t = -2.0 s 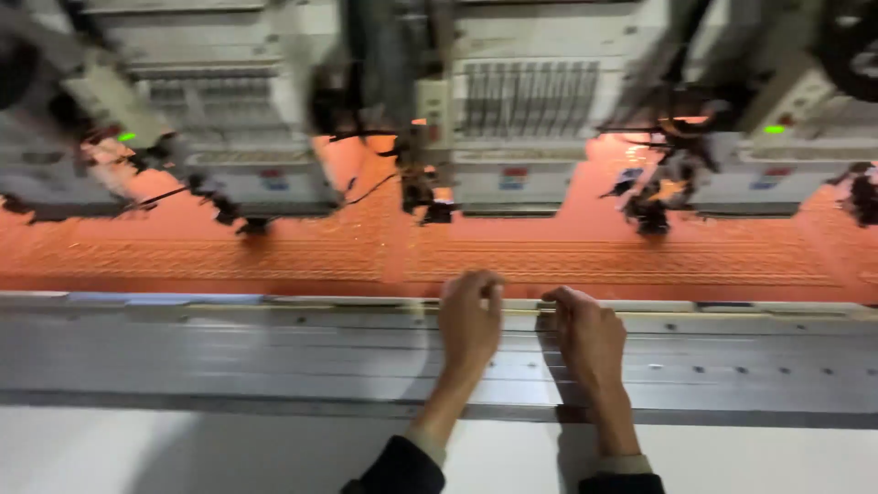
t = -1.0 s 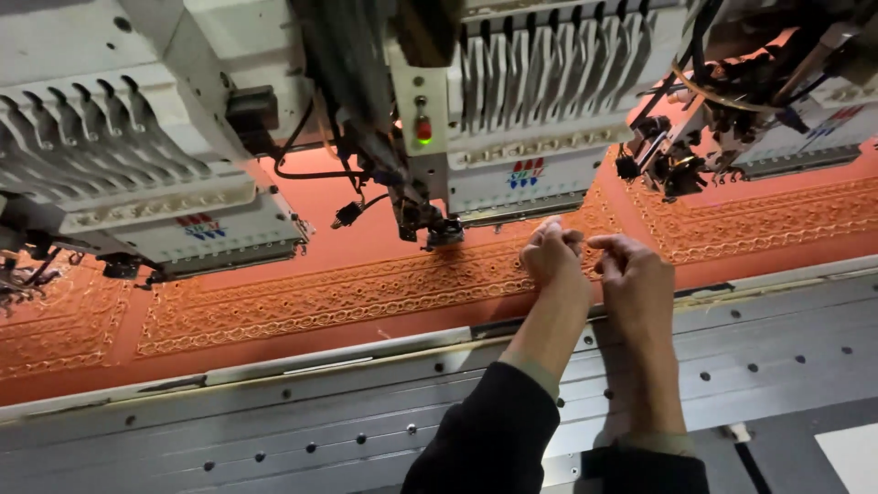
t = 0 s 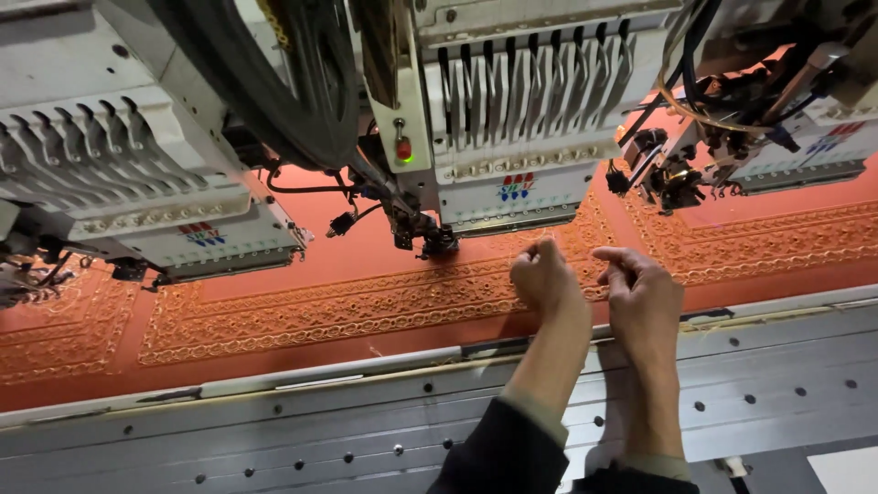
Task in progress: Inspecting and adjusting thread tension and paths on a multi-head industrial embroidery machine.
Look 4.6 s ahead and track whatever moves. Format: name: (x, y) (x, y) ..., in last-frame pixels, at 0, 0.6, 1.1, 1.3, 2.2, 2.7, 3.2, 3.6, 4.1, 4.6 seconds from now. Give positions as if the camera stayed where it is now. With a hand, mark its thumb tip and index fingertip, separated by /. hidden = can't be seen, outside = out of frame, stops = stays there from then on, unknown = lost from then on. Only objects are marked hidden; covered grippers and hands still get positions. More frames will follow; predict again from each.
left hand: (549, 244)/(563, 256) (546, 275)/(552, 283) (557, 208)/(568, 203) (547, 239)/(548, 236) outside outside unknown
right hand: (611, 270)/(594, 255) (580, 297)/(551, 300) (589, 281)/(561, 285) (582, 292)/(554, 293) outside outside unknown

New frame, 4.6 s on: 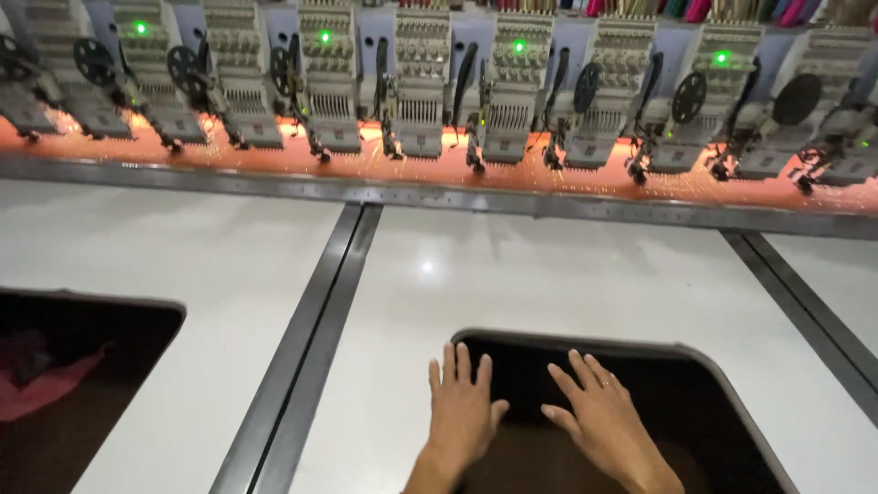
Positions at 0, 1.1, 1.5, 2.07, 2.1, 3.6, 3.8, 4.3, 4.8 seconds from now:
left hand: (504, 401)/(485, 354) (515, 225)/(521, 222) (514, 215)/(510, 213) (512, 211)/(515, 220) (515, 215)/(517, 226) (547, 225)/(551, 219) (523, 209)/(524, 210) (486, 203)/(479, 206) (520, 233)/(524, 236)
right hand: (546, 408)/(552, 364) (530, 238)/(528, 234) (532, 232)/(532, 230) (533, 225)/(529, 223) (531, 224)/(526, 223) (577, 256)/(565, 244) (607, 271)/(593, 264) (564, 255)/(549, 253) (519, 208)/(515, 207)

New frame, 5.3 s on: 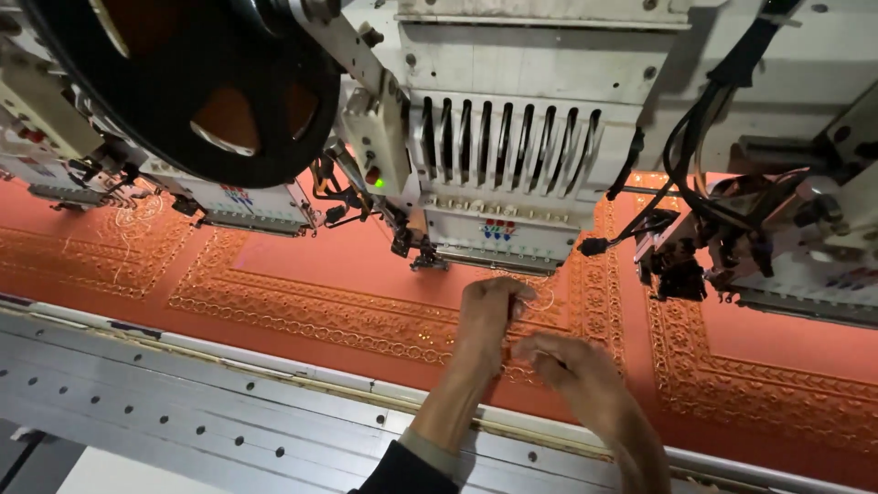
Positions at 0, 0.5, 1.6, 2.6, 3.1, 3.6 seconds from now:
left hand: (515, 294)/(533, 298) (524, 252)/(535, 244) (555, 305)/(568, 301) (550, 259)/(562, 283) (549, 276)/(554, 293) (560, 222)/(579, 241)
right hand: (538, 356)/(514, 356) (538, 315)/(524, 315) (586, 336)/(576, 323) (580, 309)/(575, 295) (554, 333)/(532, 330) (577, 297)/(563, 306)

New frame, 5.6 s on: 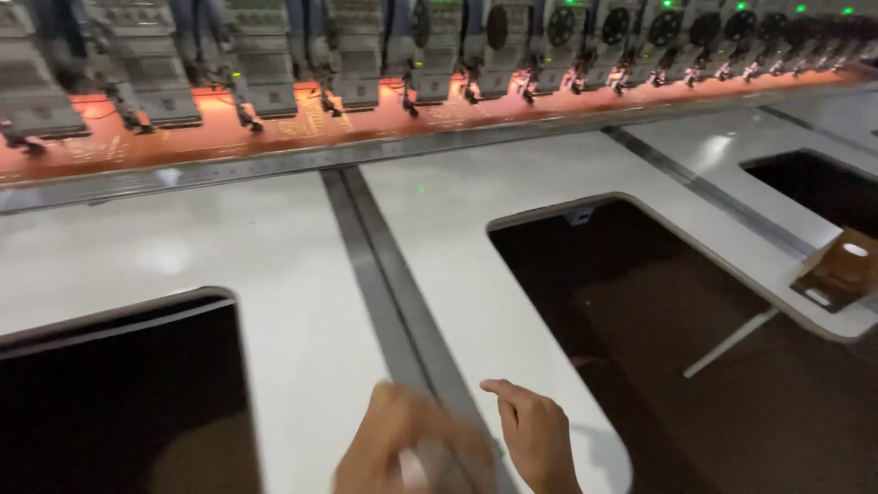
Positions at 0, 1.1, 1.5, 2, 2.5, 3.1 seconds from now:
left hand: (452, 420)/(484, 410) (455, 325)/(430, 320) (467, 203)/(467, 205) (429, 165)/(432, 163) (420, 164)/(421, 162) (459, 189)/(456, 192)
right hand: (504, 400)/(482, 386) (518, 235)/(522, 235) (485, 199)/(483, 189) (449, 172)/(445, 169) (448, 180)/(449, 183) (450, 165)/(442, 166)

